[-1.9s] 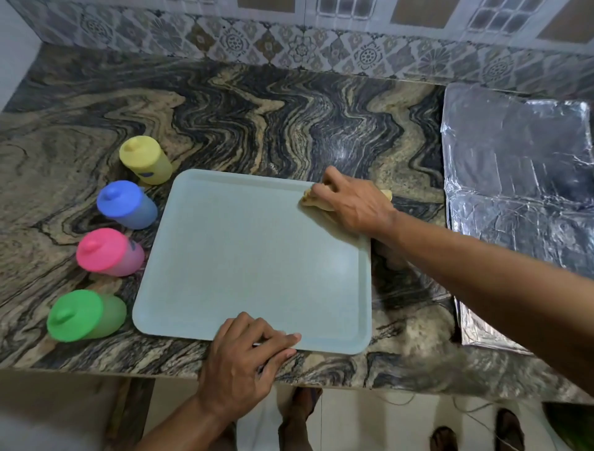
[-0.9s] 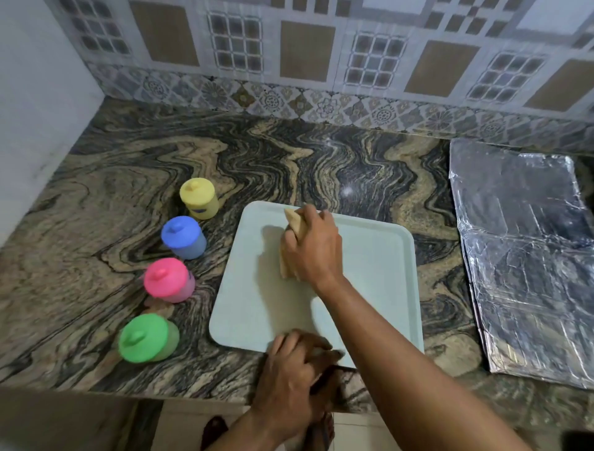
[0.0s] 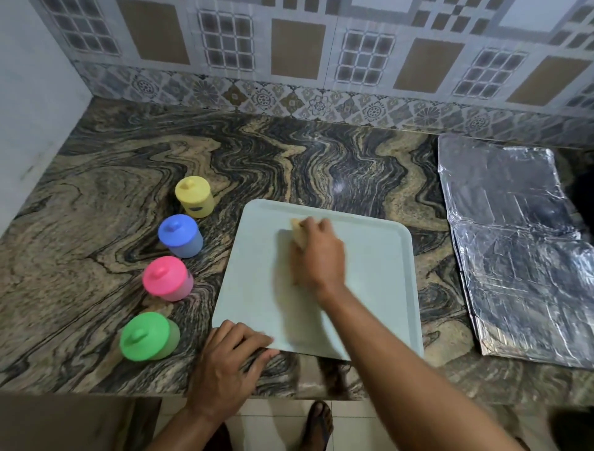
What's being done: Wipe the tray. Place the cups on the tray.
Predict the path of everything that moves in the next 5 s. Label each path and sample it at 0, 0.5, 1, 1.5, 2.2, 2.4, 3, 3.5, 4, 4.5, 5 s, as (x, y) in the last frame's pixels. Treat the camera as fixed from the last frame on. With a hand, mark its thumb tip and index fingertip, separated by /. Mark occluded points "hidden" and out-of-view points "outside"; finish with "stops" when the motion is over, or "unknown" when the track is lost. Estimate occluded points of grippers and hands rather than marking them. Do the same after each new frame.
yellow rag: (299, 246) (367, 280) (222, 283) (372, 309) (408, 305) (440, 323) stops
green lidded cup: (149, 337) (149, 337) (149, 337) (149, 337) (149, 337) (149, 337) (149, 334) (169, 299) (320, 238) (340, 230) (337, 229)
pink lidded cup: (168, 278) (168, 278) (168, 278) (168, 278) (168, 278) (168, 278) (165, 278) (222, 259) (374, 240) (384, 238) (383, 235)
left hand: (272, 351)/(271, 343) (273, 353)/(270, 343) (259, 347)/(244, 354) (260, 351)/(252, 345) (256, 361)/(246, 349) (244, 374)/(236, 351) (163, 354)/(133, 315) (179, 318)/(165, 276) (327, 255)/(321, 217) (347, 247)/(340, 209) (302, 237)/(288, 198)
right hand: (296, 243)/(304, 230) (370, 276)/(374, 264) (227, 286)/(233, 274) (375, 304)/(381, 291) (417, 309)/(427, 292) (396, 298)/(408, 276) (164, 303)/(167, 260) (212, 279)/(224, 239) (364, 257)/(382, 226) (376, 254)/(396, 222) (367, 235)/(394, 201)

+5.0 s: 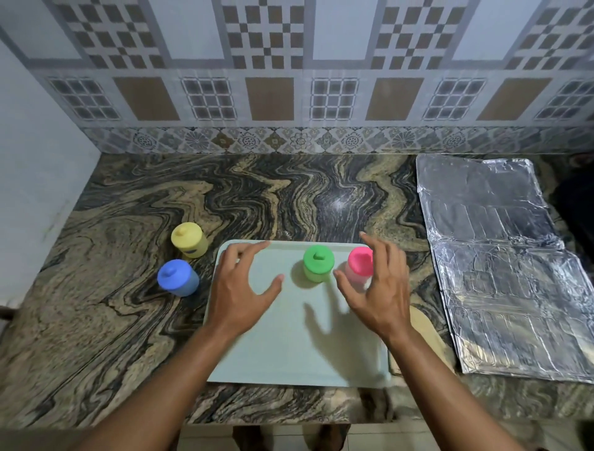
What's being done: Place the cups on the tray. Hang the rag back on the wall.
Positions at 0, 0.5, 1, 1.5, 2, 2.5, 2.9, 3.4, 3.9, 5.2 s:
pale blue-green plastic tray: (297, 312) (297, 312) (297, 312) (297, 312) (297, 312) (295, 311) (293, 308) (281, 230) (285, 205) (285, 214)
yellow rag: (427, 339) (427, 339) (427, 339) (427, 339) (427, 339) (427, 339) (427, 339) (427, 339) (427, 339) (404, 341)
blue lidded cup: (178, 278) (179, 277) (190, 266) (244, 262) (234, 174) stops
yellow lidded cup: (189, 240) (190, 239) (225, 234) (286, 262) (270, 173) stops
left hand: (281, 276)/(267, 242) (194, 287)/(171, 255) (195, 278)/(180, 248) (244, 278)/(239, 246) (233, 291)/(220, 246) (218, 328)/(211, 308) (211, 323)/(207, 310) (209, 243)/(204, 235) (219, 214)/(213, 208) (402, 321)/(412, 305)
right hand: (339, 270)/(363, 236) (198, 255)/(196, 225) (213, 249)/(221, 218) (279, 278)/(287, 247) (287, 274)/(296, 244) (370, 315)/(381, 309) (378, 315)/(382, 305) (355, 236)/(355, 229) (351, 205)/(353, 205) (417, 333)/(431, 327)

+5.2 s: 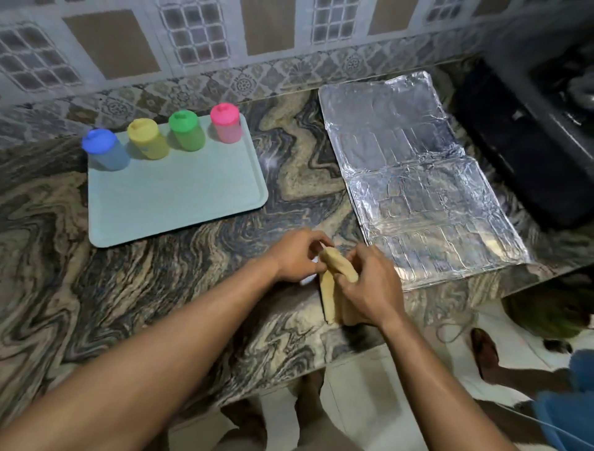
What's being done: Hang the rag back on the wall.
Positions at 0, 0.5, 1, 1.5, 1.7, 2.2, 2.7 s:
yellow rag: (336, 284) (319, 255) (216, 257) (8, 411) outside hidden hidden
left hand: (323, 267)/(331, 248) (288, 252)/(288, 241) (190, 258)/(169, 256) outside outside unknown
right hand: (338, 275)/(349, 265) (324, 278)/(346, 252) (257, 242)/(257, 232) outside outside unknown

